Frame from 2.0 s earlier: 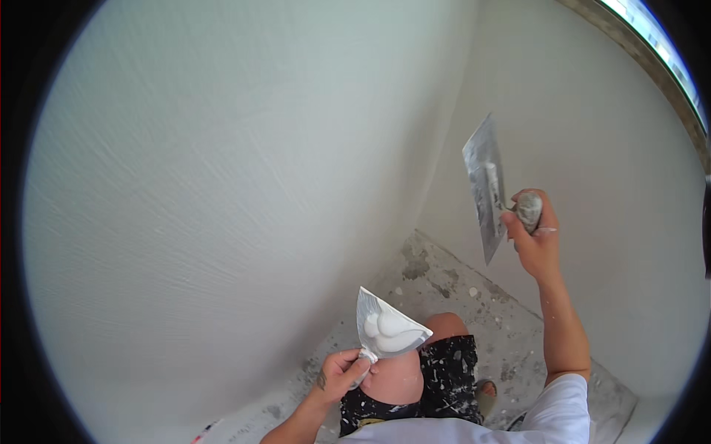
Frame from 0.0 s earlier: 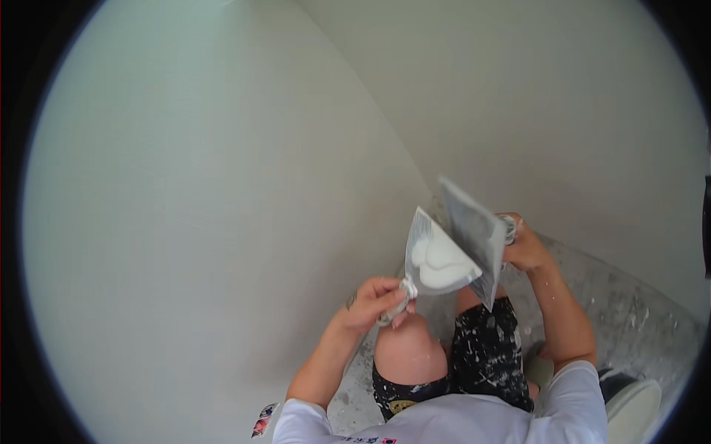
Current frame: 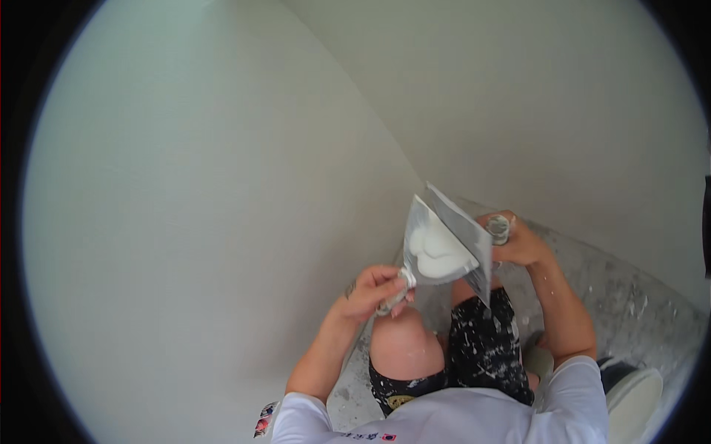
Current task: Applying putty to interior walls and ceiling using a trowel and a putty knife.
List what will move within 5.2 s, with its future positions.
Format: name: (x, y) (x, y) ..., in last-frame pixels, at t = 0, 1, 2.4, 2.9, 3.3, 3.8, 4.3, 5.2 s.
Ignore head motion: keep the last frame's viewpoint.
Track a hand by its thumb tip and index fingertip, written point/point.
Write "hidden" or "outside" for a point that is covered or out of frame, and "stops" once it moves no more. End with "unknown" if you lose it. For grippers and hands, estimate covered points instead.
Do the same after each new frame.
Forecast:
rectangular steel trowel: (467, 235) (526, 275) (513, 95) (575, 160) (506, 218) (537, 277) (521, 221) (571, 90)
wide putty knife: (433, 249) (468, 253) (424, 248) (493, 247) (484, 232) (496, 271) (450, 225) (446, 255)
left hand: (411, 279)/(422, 286) (433, 257)/(439, 245) (428, 279)/(428, 278) (467, 268)/(474, 271) (466, 258)/(475, 262) (466, 270)/(470, 257) (440, 255)/(436, 246) (444, 281)/(446, 278)
right hand: (499, 232)/(502, 228) (514, 285)/(509, 268) (513, 130)/(512, 113) (573, 172)/(575, 158) (526, 226)/(535, 223) (536, 291)/(534, 277) (513, 237)/(518, 226) (570, 138)/(561, 116)

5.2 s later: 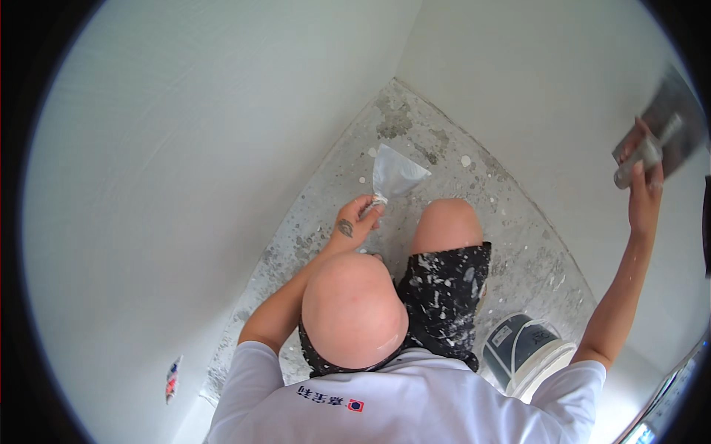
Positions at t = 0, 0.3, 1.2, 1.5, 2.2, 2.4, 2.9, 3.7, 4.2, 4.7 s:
rectangular steel trowel: (662, 131) (587, 180) (564, 272) (557, 299) (557, 308) (573, 303) (595, 292) (547, 152) (564, 155) (502, 170)
wide putty knife: (393, 174) (408, 161) (376, 166) (358, 171) (406, 165) (413, 165) (421, 167) (465, 149) (504, 152) (528, 166)
left hand: (384, 207)/(384, 203) (392, 186)/(394, 187) (356, 181)/(356, 185) (335, 187)/(334, 193) (386, 178)/(383, 185) (391, 179)/(388, 186) (400, 179)/(396, 188) (430, 162)/(431, 175) (476, 156)/(471, 167) (498, 152)/(508, 139)
right hand: (633, 160)/(630, 131) (598, 212)/(606, 203) (570, 267)/(574, 258) (551, 286)/(551, 282) (551, 293)/(549, 297) (566, 288)/(562, 292) (598, 314)/(606, 302) (518, 154)/(516, 141) (551, 160)/(547, 147) (502, 168)/(491, 156)

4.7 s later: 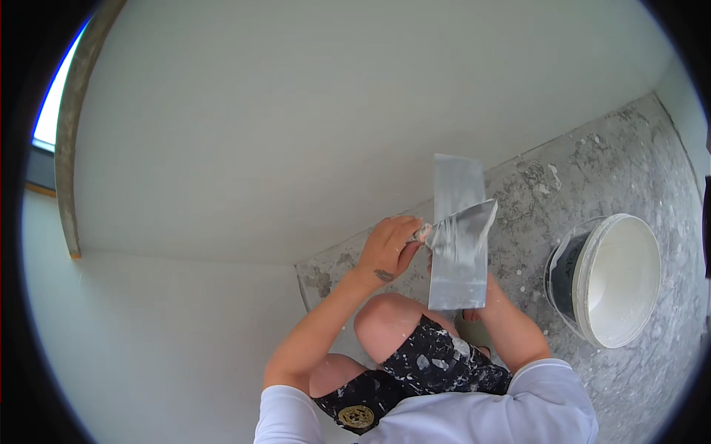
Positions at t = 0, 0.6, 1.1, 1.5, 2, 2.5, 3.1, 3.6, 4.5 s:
rectangular steel trowel: (459, 233) (536, 95) (392, 151) (275, 211) (438, 201) (421, 264) (437, 281) (471, 201) (441, 212)
wide putty knife: (461, 231) (343, 272) (342, 308) (325, 310) (365, 277) (350, 259) (377, 285) (350, 288) (336, 287)
left hand: (418, 239)/(418, 223) (324, 291)/(324, 283) (345, 330)/(340, 330) (335, 334)/(335, 330) (350, 301)/(361, 306) (355, 286)/(364, 287) (358, 301)/(357, 294) (347, 309)/(342, 305) (338, 312)/(332, 311)
right hand: (457, 233)/(442, 226) (540, 105)/(537, 100) (389, 169)/(400, 174) (293, 220)/(309, 216) (412, 236)/(403, 219) (426, 278)/(428, 286) (433, 296)/(425, 284) (466, 220)/(466, 204) (435, 231)/(436, 214)

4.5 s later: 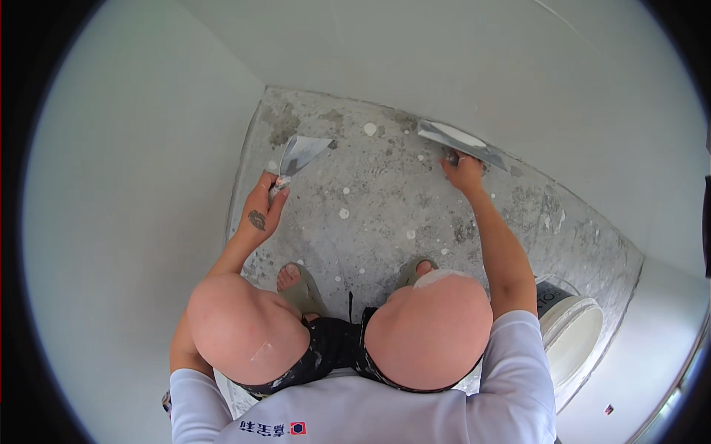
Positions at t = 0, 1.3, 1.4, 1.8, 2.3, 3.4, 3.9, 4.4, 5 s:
rectangular steel trowel: (461, 145) (376, 119) (391, 166) (395, 207) (437, 161) (403, 127) outside (541, 216) (578, 160)
wide putty knife: (300, 154) (367, 189) (355, 181) (334, 143) (317, 193) (301, 201) (307, 199) (338, 160) (404, 186)
left hand: (285, 191)/(277, 185) (330, 215)/(335, 223) (320, 212)/(324, 221) (322, 187)/(326, 186) (298, 219)/(297, 207) (291, 236)/(292, 228) (297, 234)/(298, 227) (308, 183)/(309, 188) (402, 185)/(391, 182)
right hand: (443, 159)/(454, 143) (400, 158)/(400, 149) (404, 175)/(409, 171) (399, 225)/(402, 216) (420, 180)/(425, 165) (382, 150)/(394, 135) (406, 47)/(415, 21) (496, 233)/(510, 229) (467, 245)/(538, 222)

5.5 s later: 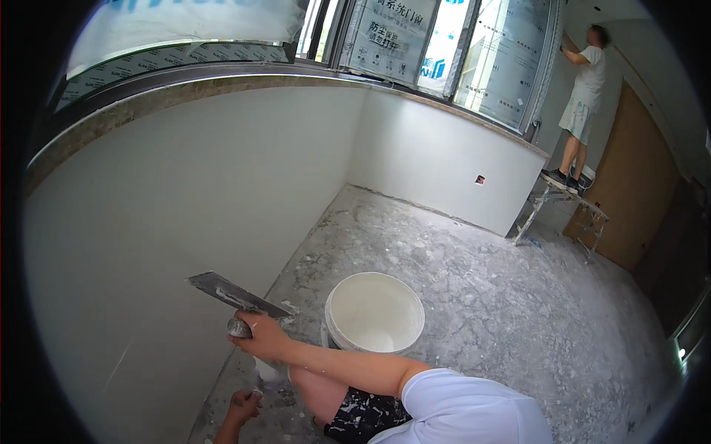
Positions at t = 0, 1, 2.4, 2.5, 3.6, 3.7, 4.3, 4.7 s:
rectangular steel trowel: (237, 296) (218, 307) (210, 320) (210, 322) (327, 244) (320, 272) (383, 285) (407, 268)
wide putty knife: (268, 372) (256, 376) (236, 369) (237, 369) (297, 323) (319, 314) (352, 297) (334, 286)
left hand: (260, 395)/(261, 400) (253, 400)/(255, 406) (240, 391)/(246, 399) (241, 390)/(247, 398) (277, 346)/(281, 357) (296, 337)/(300, 351) (344, 316)/(343, 330) (328, 314)/(332, 325)
right hand: (231, 337)/(235, 324) (215, 346)/(218, 332) (226, 362)/(219, 344) (226, 363)/(220, 346) (328, 256)/(318, 253) (331, 287)/(334, 283) (384, 316)/(391, 304) (412, 280)/(416, 277)

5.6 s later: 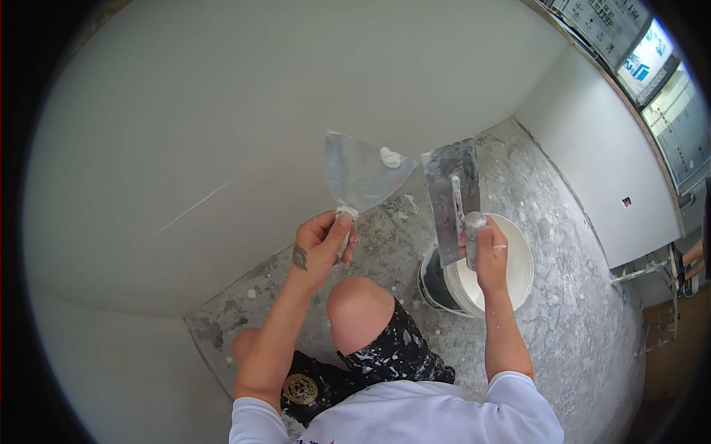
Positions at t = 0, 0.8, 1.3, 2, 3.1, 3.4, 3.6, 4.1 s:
rectangular steel trowel: (455, 200) (390, 213) (367, 204) (362, 197) (362, 197) (368, 197) (379, 205) (397, 233)
wide putty knife: (362, 173) (261, 250) (256, 269) (265, 266) (267, 267) (269, 265) (267, 268) (327, 204)
left hand: (352, 217)/(364, 224) (267, 284)/(278, 284) (265, 299)/(276, 298) (272, 297)/(282, 296) (274, 298)/(283, 297) (276, 296)/(284, 295) (274, 297)/(283, 297) (336, 243)/(329, 248)
right hand: (486, 224)/(466, 222) (408, 205)/(397, 213) (381, 200)/(377, 206) (375, 194)/(370, 199) (379, 192)/(373, 198) (386, 193)/(379, 199) (397, 199)/(391, 206) (402, 250)/(406, 249)

